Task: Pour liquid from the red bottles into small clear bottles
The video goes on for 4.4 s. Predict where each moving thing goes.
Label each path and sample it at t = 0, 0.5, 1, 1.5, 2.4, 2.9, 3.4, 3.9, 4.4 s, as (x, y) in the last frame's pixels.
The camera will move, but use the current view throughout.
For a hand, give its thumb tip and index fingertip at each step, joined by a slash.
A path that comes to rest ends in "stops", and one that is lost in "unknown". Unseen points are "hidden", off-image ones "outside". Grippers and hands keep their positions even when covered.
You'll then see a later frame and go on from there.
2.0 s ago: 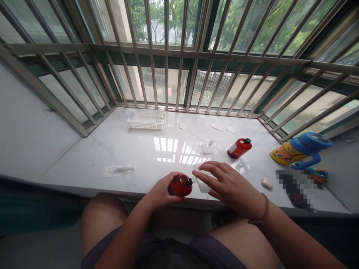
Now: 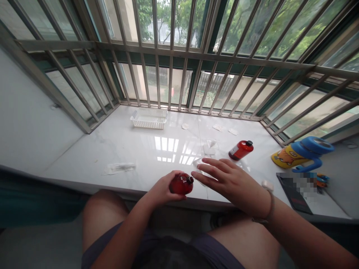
red bottle: (181, 184) (181, 184) (180, 184) (180, 184) (158, 170) (161, 157) (168, 154) (172, 154) (173, 154)
small clear bottle: (202, 170) (200, 169) (198, 169) (196, 169) (212, 174) (213, 173) (213, 172) (211, 175) (211, 175)
right hand: (210, 179)/(193, 175) (208, 180)/(191, 176) (206, 181)/(191, 176) (205, 181)/(189, 176) (207, 181)/(217, 168) (208, 178)/(218, 168) (208, 177)/(216, 166) (224, 178)/(226, 172) (225, 169)/(227, 167)

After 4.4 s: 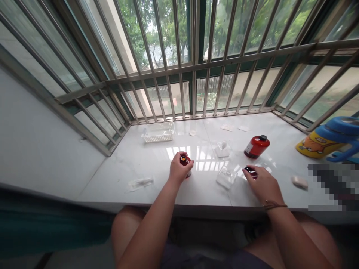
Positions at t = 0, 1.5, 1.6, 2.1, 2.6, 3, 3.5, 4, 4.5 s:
red bottle: (185, 163) (192, 167) (193, 167) (193, 167) (195, 168) (195, 172) (196, 174) (193, 178) (264, 155)
black bottle cap: (248, 170) (190, 162) (190, 163) (190, 163) (192, 165) (192, 170) (193, 171) (193, 174) (276, 148)
left hand: (192, 162)/(187, 155) (201, 167)/(192, 158) (200, 168)/(192, 157) (199, 170)/(191, 157) (199, 171)/(193, 158) (198, 174)/(191, 162) (199, 178)/(192, 163) (183, 192)/(174, 167) (147, 181)/(149, 177)
right hand: (243, 169)/(245, 167) (194, 168)/(199, 158) (194, 169)/(200, 159) (194, 173)/(198, 160) (193, 169)/(196, 159) (192, 174)/(195, 169) (193, 176)/(193, 168) (188, 184)/(192, 168) (251, 156)/(276, 143)

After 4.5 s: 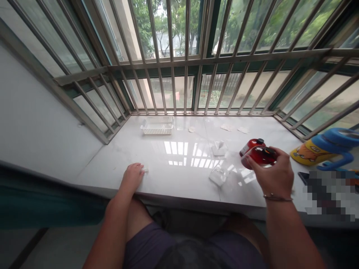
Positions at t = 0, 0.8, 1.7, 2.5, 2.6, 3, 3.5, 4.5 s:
red bottle: (258, 158) (264, 163) stops
small clear bottle: (218, 176) (217, 174) (197, 180) (197, 179) (197, 179) (197, 179) (197, 179) (198, 182)
white pump top with tube: (144, 170) (153, 157) (194, 167) (197, 174) stops
left hand: (142, 171)/(144, 168) (157, 159)/(154, 156) (198, 171)/(196, 166) (204, 187)/(195, 163) (205, 188)/(195, 164) (205, 189)/(195, 164) (203, 186)/(195, 165) (203, 187)/(194, 166)
right hand: (246, 157)/(271, 148) (211, 176)/(224, 163) (190, 184)/(199, 169) (205, 187)/(207, 169) (208, 185)/(209, 169) (208, 186)/(209, 173) (201, 181)/(207, 171) (195, 186)/(203, 172)

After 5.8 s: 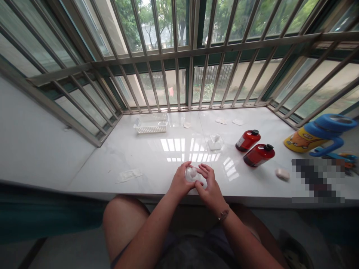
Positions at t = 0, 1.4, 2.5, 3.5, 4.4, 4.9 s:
red bottle: (259, 155) (259, 155) (259, 155) (259, 155) (255, 154) (227, 142)
red bottle: (247, 140) (247, 140) (243, 142) (177, 156) (172, 162) (171, 161)
small clear bottle: (196, 178) (235, 163) (237, 158) (231, 159) (216, 141) (216, 141)
small clear bottle: (215, 143) (215, 143) (160, 156) (153, 153) stops
black bottle cap: (255, 132) (255, 132) (255, 132) (255, 132) (169, 157) (169, 157)
white pump top with tube: (193, 173) hidden (219, 134) stops
left hand: (200, 184)/(190, 163) (171, 171)/(163, 164) (163, 160)/(157, 150) (179, 164)/(164, 145) (178, 162)/(173, 153) (178, 162)/(173, 153)
right hand: (197, 181)/(202, 167) (227, 149)/(236, 140) (239, 132)/(252, 130) (232, 165)/(226, 150) (256, 152)/(253, 142) (226, 144)/(225, 136)

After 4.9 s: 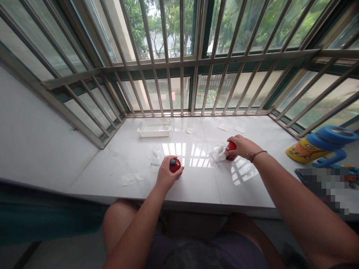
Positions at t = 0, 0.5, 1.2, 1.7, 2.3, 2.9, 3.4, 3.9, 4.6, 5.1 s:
red bottle: (232, 150) (243, 151) (250, 148) stops
red bottle: (175, 167) (175, 167) (183, 170) (190, 172) (189, 173) (189, 177) stops
black bottle cap: (173, 162) (173, 163) (181, 167) (188, 169) (188, 169) (191, 174) stops
left hand: (181, 167)/(177, 159) (181, 168)/(177, 159) (190, 174)/(184, 159) (195, 177)/(186, 157) (198, 181)/(187, 159) (199, 185)/(188, 160) (199, 185)/(185, 157) (202, 188)/(185, 159) stops
right hand: (229, 151)/(228, 143) (238, 146)/(240, 139) (205, 156)/(206, 149) (182, 170)/(190, 164) (187, 172)/(192, 163) (180, 174)/(183, 175) (179, 168)/(177, 171) (187, 174)/(187, 173) (188, 179)/(187, 168) (188, 175)/(190, 164)

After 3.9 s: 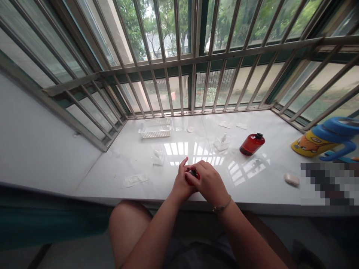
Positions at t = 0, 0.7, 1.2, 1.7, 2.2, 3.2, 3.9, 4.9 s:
red bottle: (195, 176) (194, 176) (193, 176) (193, 177) (193, 177) (193, 178) (192, 177) (213, 171)
small clear bottle: (159, 158) (159, 158) (159, 158) (159, 158) (159, 158) (159, 158) (166, 160) (181, 167)
black bottle cap: (194, 173) (193, 174) (192, 173) (192, 172) (193, 173) (235, 174) stops
left hand: (204, 187)/(186, 158) (203, 186)/(187, 159) (204, 187)/(187, 159) (203, 185)/(188, 159) (203, 186)/(188, 159) (174, 166)/(162, 156) (169, 159)/(166, 154) (180, 165)/(181, 162)
right hand: (189, 173)/(189, 172) (190, 178)/(188, 166) (189, 174)/(191, 163) (198, 175)/(195, 164) (193, 176)/(187, 172) (237, 167)/(238, 168) (184, 180)/(188, 167) (207, 169)/(213, 162)

